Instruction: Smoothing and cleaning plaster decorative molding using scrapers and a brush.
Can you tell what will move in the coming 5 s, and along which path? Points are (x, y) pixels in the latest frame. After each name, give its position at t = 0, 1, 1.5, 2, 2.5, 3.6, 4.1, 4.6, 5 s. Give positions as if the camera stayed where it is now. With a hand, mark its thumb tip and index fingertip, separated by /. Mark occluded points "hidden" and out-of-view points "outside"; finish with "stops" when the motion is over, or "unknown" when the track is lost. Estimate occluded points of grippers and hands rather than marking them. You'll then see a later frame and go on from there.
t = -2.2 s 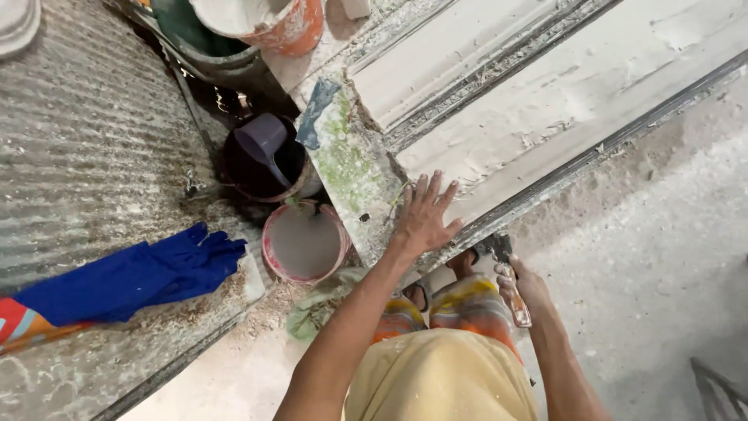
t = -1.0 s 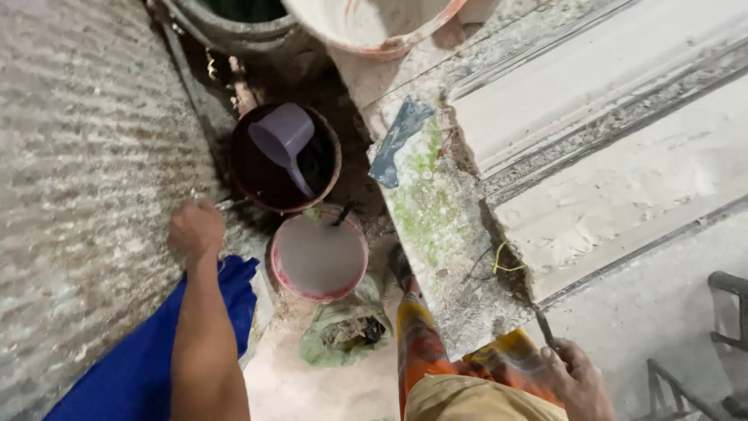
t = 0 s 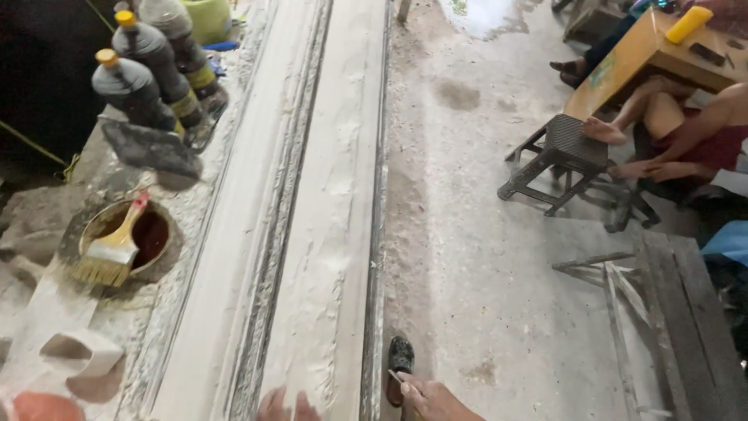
wooden-handled metal scraper: (403, 380) (397, 295) (370, 287) (364, 283) (372, 302) (381, 183) (379, 180) (373, 207) (381, 124)
left hand: (311, 404)/(300, 390) (350, 265)/(328, 240) (360, 265)/(334, 235) (342, 254)/(331, 239) (344, 253)/(329, 237) (344, 264)/(328, 246) unknown
right hand: (405, 385)/(399, 378) (396, 275)/(391, 272) (367, 288)/(366, 289) (362, 277)/(367, 273) (366, 269)/(370, 267) (374, 153)/(371, 164) (375, 148)/(372, 158) (370, 202)/(374, 202) (379, 101)/(377, 109)

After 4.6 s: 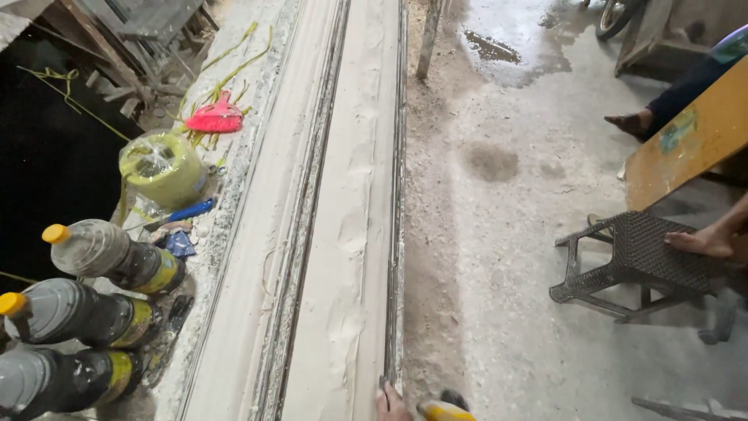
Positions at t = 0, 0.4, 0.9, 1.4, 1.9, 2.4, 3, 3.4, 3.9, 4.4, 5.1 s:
wooden-handled metal scraper: (385, 392) (391, 283) (403, 282) (397, 343) (406, 340) (400, 272) (407, 275) (407, 179) (407, 217) (404, 191) (405, 160)
left hand: (339, 411)/(319, 389) (359, 362)/(342, 342) (358, 358)/(341, 338) (358, 358)/(341, 338) (361, 353)/(340, 334) (368, 253)/(348, 241) (367, 247)/(349, 237) (366, 245)/(349, 234) (361, 222)/(337, 215) (371, 166)/(349, 158) (373, 162)/(352, 156)
right hand: (381, 388)/(387, 379) (389, 252)/(387, 262) (389, 257)/(392, 260) (388, 303)/(393, 294) (391, 290)/(394, 286) (391, 234)/(394, 232) (397, 234)/(399, 232) (399, 160)/(398, 167) (396, 190)/(393, 191) (394, 162)/(397, 161) (405, 152)/(399, 136)

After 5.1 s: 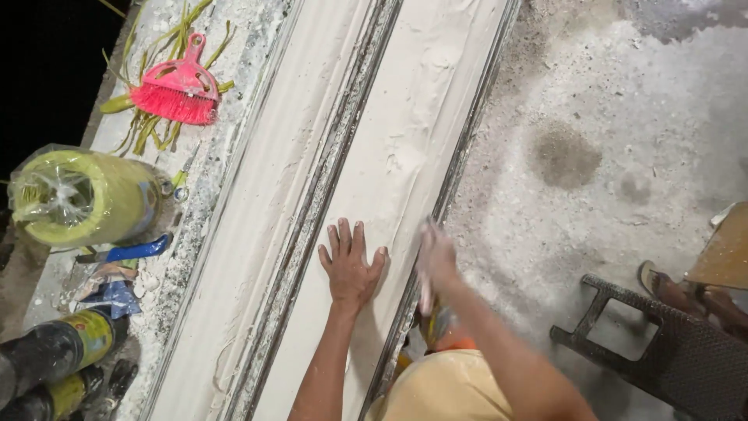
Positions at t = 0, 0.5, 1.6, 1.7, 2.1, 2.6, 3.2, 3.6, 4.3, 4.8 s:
wooden-handled metal scraper: (425, 278) (436, 244) (468, 141) (452, 194) outside (489, 70) (508, 25) (514, 9) outside outside
left hand: (383, 250)/(357, 224) (385, 239)/(357, 213) (429, 128)/(401, 104) (431, 128)/(401, 105) (430, 128)/(401, 102) (427, 135)/(400, 107) (475, 15)/outside stops
right hand: (431, 257)/(431, 234) (434, 195)/(442, 188) (476, 88)/(468, 98) (459, 138)/(455, 138) outside (496, 49)/(506, 44) outside outside outside outside

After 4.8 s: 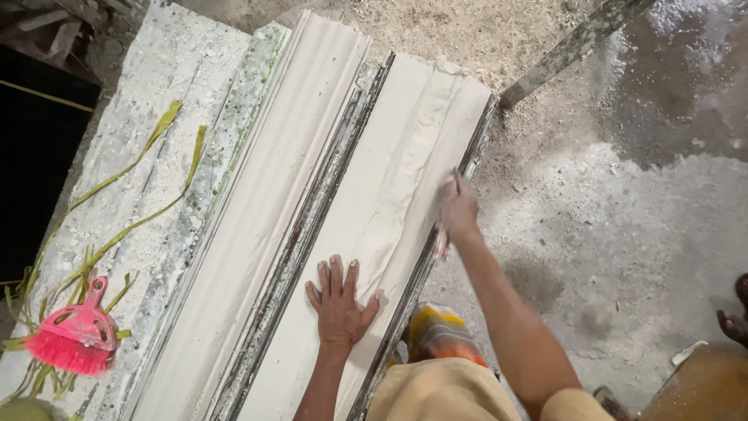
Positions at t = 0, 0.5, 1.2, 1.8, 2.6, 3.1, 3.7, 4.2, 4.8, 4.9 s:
wooden-handled metal scraper: (444, 228) (419, 275) (447, 217) (446, 276) (488, 328) (414, 372) outside (97, 402) (91, 409) (91, 409)
left hand: (377, 294)/(354, 261) (375, 293)/(353, 261) (375, 294)/(352, 262) (376, 293)/(352, 259) outside outside outside outside outside outside
right hand: (455, 170)/(449, 171) (434, 211)/(442, 198) (450, 176)/(457, 164) (443, 279)/(449, 269) (481, 332)/(488, 328) (418, 381)/(411, 363) outside (97, 410)/(93, 403) outside outside

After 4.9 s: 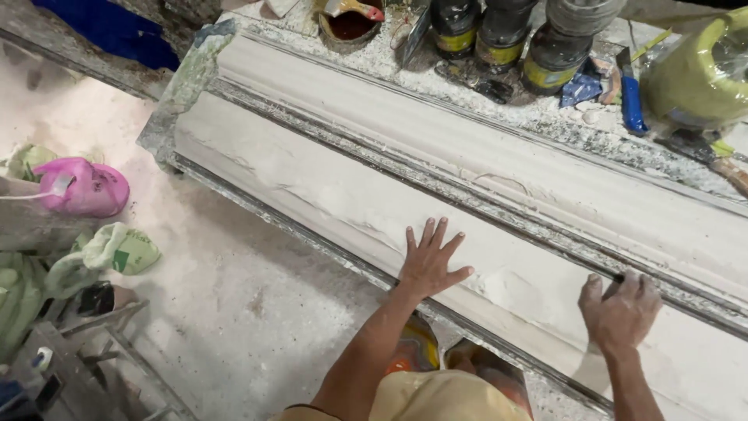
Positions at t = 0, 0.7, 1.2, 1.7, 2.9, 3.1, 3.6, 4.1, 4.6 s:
pink hand brush: outside outside outside outside (385, 145) (225, 84) (296, 114) (257, 81) (556, 230)
left hand: (471, 271)/(460, 233) (458, 270)/(453, 240) (456, 268)/(449, 240) (440, 274)/(438, 244) (260, 143)/(248, 131) (241, 141)/(230, 132) (234, 135)/(224, 126) (235, 132)/(226, 123) (270, 148)/(251, 139)
right hand: (590, 278)/(615, 275) (596, 265)/(627, 270) (578, 262)/(613, 268) outside (408, 164)/(406, 163) (243, 94)/(251, 102) (315, 128)/(322, 126) (279, 107)/(286, 107) (569, 253)/(577, 258)

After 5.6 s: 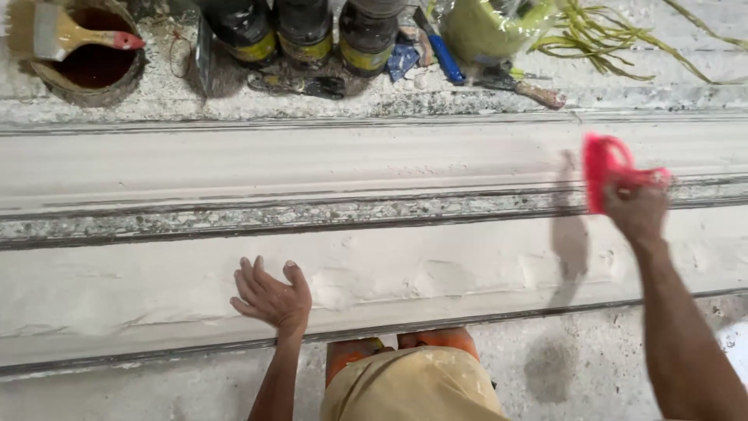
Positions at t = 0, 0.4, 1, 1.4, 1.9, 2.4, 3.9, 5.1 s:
pink hand brush: (614, 173) (508, 197) (621, 168) (617, 172) (657, 175) outside outside outside
left hand: (288, 266)/(257, 260) (410, 243)/(377, 235) (515, 246)/(482, 237) (512, 241)/(481, 233) (521, 243)/(492, 238) (657, 221)/(621, 220) (645, 224)/(615, 223) (643, 229)/(609, 221)
right hand: (599, 183)/(605, 192) (522, 212)/(519, 193) (628, 181)/(623, 174) (617, 189)/(613, 179) (685, 189)/(674, 182) outside outside outside

